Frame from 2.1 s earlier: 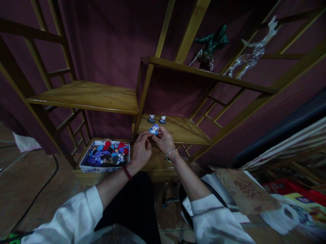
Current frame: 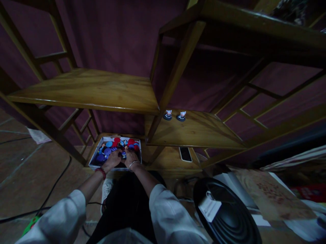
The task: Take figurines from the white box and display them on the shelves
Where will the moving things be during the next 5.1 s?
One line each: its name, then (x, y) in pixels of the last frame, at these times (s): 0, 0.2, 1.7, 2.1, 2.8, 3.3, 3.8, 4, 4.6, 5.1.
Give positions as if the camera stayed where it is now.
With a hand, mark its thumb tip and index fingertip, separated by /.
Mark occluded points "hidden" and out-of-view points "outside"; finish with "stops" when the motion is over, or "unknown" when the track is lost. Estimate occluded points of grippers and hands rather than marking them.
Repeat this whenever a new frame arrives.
left hand: (119, 156)/(123, 153) (119, 157)/(123, 154) (119, 161)/(125, 153) (118, 162)/(124, 154) (120, 158)/(122, 158) (124, 154)/(129, 148) (123, 154)/(127, 149) (123, 153)/(126, 150) (126, 150)/(129, 143) (129, 149)/(130, 148)
right hand: (122, 160)/(124, 151) (122, 161)/(123, 154) (125, 158)/(123, 152) (125, 159)/(123, 153) (126, 161)/(126, 158) stops

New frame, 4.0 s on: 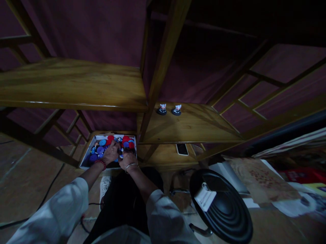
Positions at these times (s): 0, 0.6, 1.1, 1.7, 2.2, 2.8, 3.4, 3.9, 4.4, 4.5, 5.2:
small blue-haired figurine: (121, 155) hidden hidden (124, 152) (134, 153) (136, 160) (141, 163) (143, 164) (144, 166) (143, 166) (146, 172)
round purple figurine base: hidden hidden hidden hidden (125, 152) (128, 160) (132, 164) (134, 167) (135, 167) (135, 167) (138, 171)
left hand: (117, 151)/(120, 149) (120, 148)/(123, 141) (123, 147)/(124, 146) (121, 148)/(124, 146) (126, 154)/(128, 149) (129, 165)/(130, 154) (134, 172)/(133, 155) (137, 174)/(136, 157) (138, 175)/(137, 157) (138, 175)/(137, 157) (141, 180)/(140, 161)
right hand: (120, 159)/(121, 156) (120, 159)/(121, 156) (120, 158)/(122, 155) (123, 154)/(122, 150) (131, 155)/(131, 150) (135, 161)/(135, 155) (140, 166)/(140, 159) (142, 168)/(143, 160) (142, 170)/(144, 163) (142, 170)/(144, 164) (144, 176)/(143, 169)

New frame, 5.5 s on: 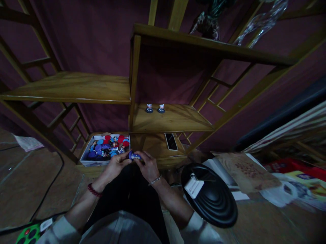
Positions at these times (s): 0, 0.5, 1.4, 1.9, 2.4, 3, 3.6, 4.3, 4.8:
small blue-haired figurine: (135, 157) (137, 158) (140, 152) (141, 152) (142, 152) (142, 152) (141, 154) (145, 151) (152, 136)
round purple figurine base: (130, 155) (132, 157) (133, 151) (133, 153) (134, 154) (134, 153) (135, 154) (139, 152) (146, 137)
left hand: (134, 160)/(134, 150) (135, 162)/(136, 152) (135, 156)/(135, 146) (133, 157)/(134, 147) (134, 157)/(135, 147) (135, 157)/(135, 148) (136, 158)/(135, 150) (140, 157)/(139, 147) (146, 141)/(145, 133)
right hand: (136, 158)/(132, 154) (135, 159)/(134, 155) (138, 154)/(138, 150) (140, 154)/(139, 148) (140, 154)/(140, 149) (141, 155)/(140, 150) (142, 156)/(138, 153) (145, 153)/(142, 149) (152, 137)/(148, 134)

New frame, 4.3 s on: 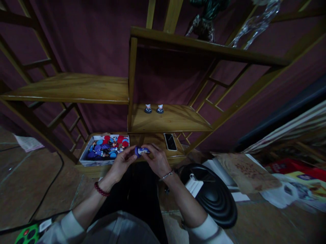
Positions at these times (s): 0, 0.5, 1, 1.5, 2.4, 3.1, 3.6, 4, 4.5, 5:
small blue-haired figurine: (143, 150) (150, 135) (147, 128) (147, 128) (146, 142) (144, 148) (141, 150) stops
round purple figurine base: (137, 151) (144, 137) (143, 131) (143, 132) (143, 145) (138, 152) (135, 153) (131, 153) (133, 154) (134, 154)
left hand: (138, 156)/(137, 146) (144, 141)/(143, 132) (143, 133)/(141, 129) (144, 134)/(139, 130) (145, 147)/(145, 141) (140, 157)/(137, 146) (137, 158)/(134, 147) (134, 157)/(131, 148) stops
right hand: (143, 152)/(140, 148) (150, 137)/(146, 133) (148, 129)/(143, 126) (147, 129)/(142, 126) (147, 144)/(142, 141) (142, 151)/(140, 146) (139, 152)/(138, 148) (135, 153)/(133, 149) (137, 154)/(136, 150) (138, 154)/(137, 145)

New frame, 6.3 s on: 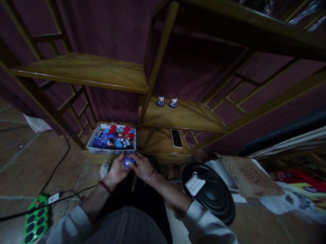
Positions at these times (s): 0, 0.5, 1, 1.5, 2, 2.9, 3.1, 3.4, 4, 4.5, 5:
small blue-haired figurine: (130, 161) (130, 166) (127, 169) (126, 171) (128, 170) (125, 169) (128, 167) (132, 164) (144, 157) (154, 150) (162, 141)
round purple figurine base: (127, 163) (127, 168) (125, 172) (124, 173) hidden hidden (126, 169) (129, 167) (142, 161) (150, 154) (159, 145)
left hand: (126, 153)/(129, 154) (126, 156)/(136, 154) (125, 155)/(136, 152) (125, 155)/(136, 153) (127, 154)/(137, 153) (125, 155)/(134, 152) (125, 154)/(135, 153) (129, 153)/(137, 152) (139, 158)/(141, 154) (152, 157)/(151, 148) (162, 149)/(160, 139)
right hand: (130, 164)/(127, 160) (130, 169)/(127, 164) (127, 172)/(125, 165) (128, 172)/(123, 168) (131, 171)/(126, 167) (127, 169)/(123, 166) (128, 169)/(124, 164) (133, 168)/(129, 161) (144, 160)/(141, 153) (155, 154)/(154, 146) (163, 148)/(163, 139)

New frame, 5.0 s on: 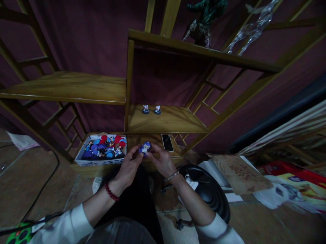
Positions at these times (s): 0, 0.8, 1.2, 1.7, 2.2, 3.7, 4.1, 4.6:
small blue-haired figurine: (146, 146) (152, 132) (151, 124) (146, 117) (144, 113) stops
round purple figurine base: (143, 150) (149, 135) (148, 128) (145, 121) (143, 117) stops
left hand: (145, 153)/(143, 145) (151, 138)/(150, 130) (148, 130)/(145, 126) (144, 126)/(146, 119) (144, 123)/(147, 118) (146, 124)/(149, 122) (144, 125)/(145, 119) (138, 136)/(145, 133)
right hand: (147, 153)/(147, 145) (151, 139)/(151, 133) (150, 131)/(150, 125) (146, 123)/(146, 118) (143, 119)/(143, 114) (143, 119)/(143, 114) (149, 115)/(149, 112) (149, 127)/(145, 125)

